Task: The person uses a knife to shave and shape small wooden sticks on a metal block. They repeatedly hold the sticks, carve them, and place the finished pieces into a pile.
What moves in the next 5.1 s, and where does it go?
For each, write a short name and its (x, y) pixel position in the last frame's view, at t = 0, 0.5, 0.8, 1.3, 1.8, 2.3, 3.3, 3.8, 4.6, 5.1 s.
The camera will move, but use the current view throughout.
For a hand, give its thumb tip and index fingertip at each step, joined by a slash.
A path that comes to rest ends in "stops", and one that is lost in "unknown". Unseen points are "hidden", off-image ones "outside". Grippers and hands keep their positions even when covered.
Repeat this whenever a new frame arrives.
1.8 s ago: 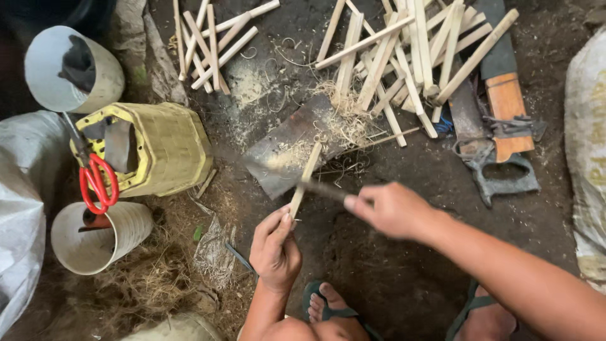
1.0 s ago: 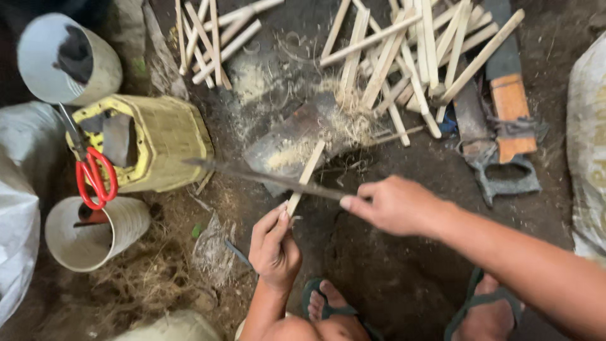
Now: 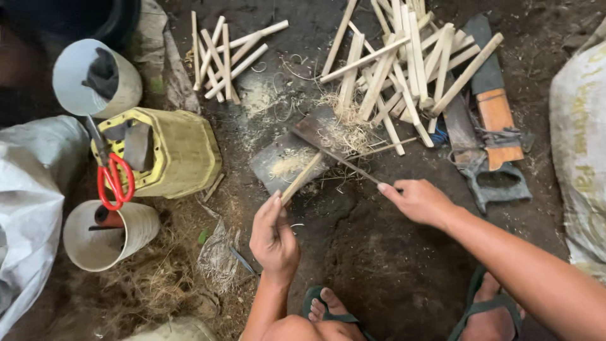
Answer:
long machete knife: (347, 163) (317, 190) (288, 181) (311, 165) (336, 162) (272, 205) (341, 162) (281, 200) (334, 169) (346, 168)
pale wooden stick: (300, 179) (306, 175) (305, 175) (308, 178) (306, 180) (313, 174) (312, 181) (315, 177) (315, 186) (313, 173)
left hand: (281, 209)/(279, 198) (291, 208)/(287, 202) (288, 212)/(284, 207) (293, 213)/(289, 207) (289, 215)/(286, 208) (299, 215)/(296, 212) (297, 218)/(302, 210) (304, 213)/(304, 213) (299, 211)/(300, 212) (298, 212)/(298, 214)
right hand: (380, 185)/(398, 199) (341, 210)/(347, 223) (334, 206)/(344, 212) (347, 192)/(358, 203) (355, 180)/(364, 196) (342, 231)/(352, 235) (367, 186)/(377, 198) (350, 233)/(361, 241) (367, 192)/(376, 202) (367, 188)/(375, 201)

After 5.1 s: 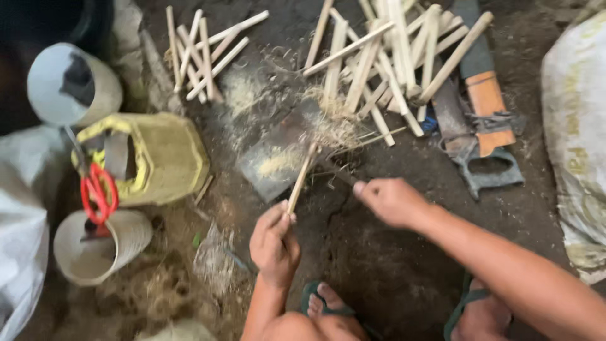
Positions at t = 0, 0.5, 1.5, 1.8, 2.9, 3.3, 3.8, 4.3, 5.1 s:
long machete knife: (336, 170) (335, 181) (334, 165) (286, 211) (332, 168) (328, 170) (335, 161) (314, 181) (314, 181)
pale wooden stick: (301, 179) (297, 182) (292, 184) (294, 178) (281, 192) (287, 177) (298, 192) (308, 194) (315, 195)
left hand: (288, 219)/(287, 221) (286, 218)/(282, 220) (278, 216)/(272, 208) (279, 216)/(273, 210) (250, 225)/(250, 219) (279, 210)/(259, 196) (278, 225)/(277, 225) (274, 237)/(295, 232) (296, 240)/(314, 239)
right hand: (357, 191)/(366, 203) (355, 199)/(363, 211) (363, 189)/(380, 204) (336, 231)/(349, 239) (359, 188)/(375, 195) (359, 188)/(377, 194) (357, 183)/(386, 162) (341, 168)/(327, 159) (394, 129)/(387, 127)

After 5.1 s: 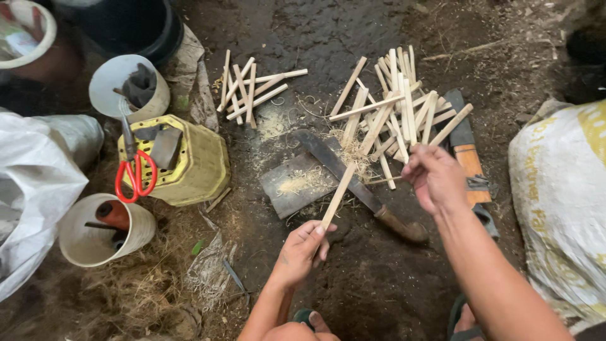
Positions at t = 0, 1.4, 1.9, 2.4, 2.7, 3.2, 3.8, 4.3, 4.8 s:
pale wooden stick: (338, 197) (252, 90) stops
pale wooden stick: (367, 108) (367, 108) (367, 108) (363, 100) (364, 98) (379, 112) (329, 170) (306, 179) (313, 179)
left hand: (321, 228)/(334, 232) (264, 112)/(262, 113) (323, 213)/(320, 205) (293, 165)/(288, 153) (358, 164)/(355, 153) (346, 157)/(344, 153) (303, 149)/(295, 131) (301, 179)/(292, 171) (315, 188)/(308, 177)
right hand: (415, 151)/(409, 149) (379, 183)/(373, 184) (395, 115)/(399, 98) (398, 119)/(397, 117) (388, 118)/(394, 112) (398, 136)/(409, 131) (374, 186)/(365, 185) (377, 220)/(386, 202) (355, 209)/(353, 226)

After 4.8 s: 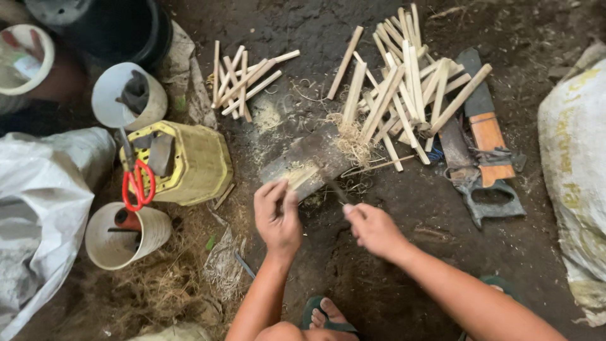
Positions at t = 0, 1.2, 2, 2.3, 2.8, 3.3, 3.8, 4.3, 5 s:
long machete knife: (334, 188) (325, 184) (334, 178) (341, 173) (330, 185) (327, 184) (302, 176) (318, 183) (312, 179)
left hand: (292, 195)/(284, 185) (279, 199)/(284, 201) stops
right hand: (347, 207)/(349, 223) (337, 210)/(347, 218) (347, 204)/(356, 212) (348, 197)/(361, 209) (348, 201)/(359, 211) (349, 201)/(359, 211) (339, 211)/(348, 218) (344, 205)/(357, 210) (339, 209)/(349, 214)

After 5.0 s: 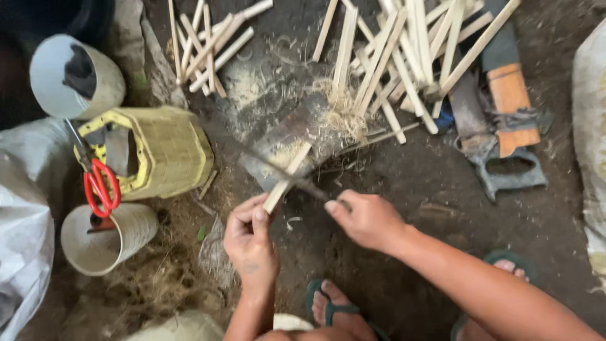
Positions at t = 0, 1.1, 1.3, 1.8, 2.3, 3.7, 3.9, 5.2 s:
long machete knife: (294, 180) (263, 181) (270, 170) (264, 185) (309, 173) (311, 147) (305, 185) (326, 163)
left hand: (260, 207)/(265, 207) (267, 204)/(268, 196) (259, 207)/(266, 200) (253, 208)/(260, 204) (253, 208)/(261, 206) (269, 205)/(268, 195) (264, 206)/(264, 196) (258, 210)/(262, 210)
right hand: (331, 205)/(343, 206) (319, 215)/(326, 214) (319, 207)/(330, 204) (317, 206)/(332, 202) (331, 195)/(345, 197) (341, 173)/(358, 183) (329, 206)/(341, 211) (337, 185)/(351, 192)

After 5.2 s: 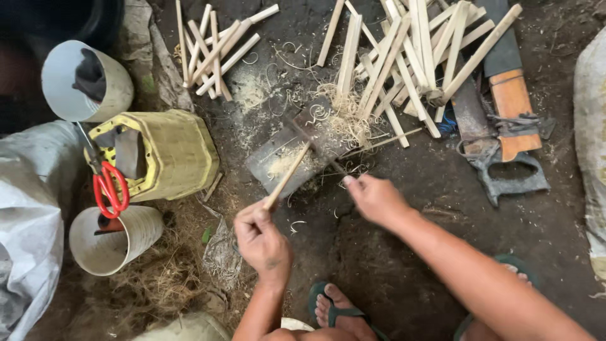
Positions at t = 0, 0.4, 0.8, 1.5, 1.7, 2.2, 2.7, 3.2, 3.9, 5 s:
long machete knife: (329, 160) (246, 181) (320, 155) (280, 176) (274, 178) (304, 189) (298, 153) (307, 177) (321, 178) (327, 145)
left hand: (261, 209)/(266, 209) (261, 204)/(265, 208) (258, 196)/(257, 189) (258, 198)/(269, 205) (262, 198)/(270, 200) (254, 203)/(267, 210) (279, 212)/(270, 196) (265, 200)/(260, 195) (263, 201)/(260, 195) (281, 206)/(278, 203)
right hand: (341, 182)/(355, 190) (325, 214)/(340, 215) (346, 182)/(357, 192) (327, 213)/(336, 214) (329, 210)/(341, 211) (321, 202)/(333, 205) (333, 186)/(345, 195) (321, 192)/(333, 199) (333, 193)/(347, 198) (353, 170)/(367, 182)

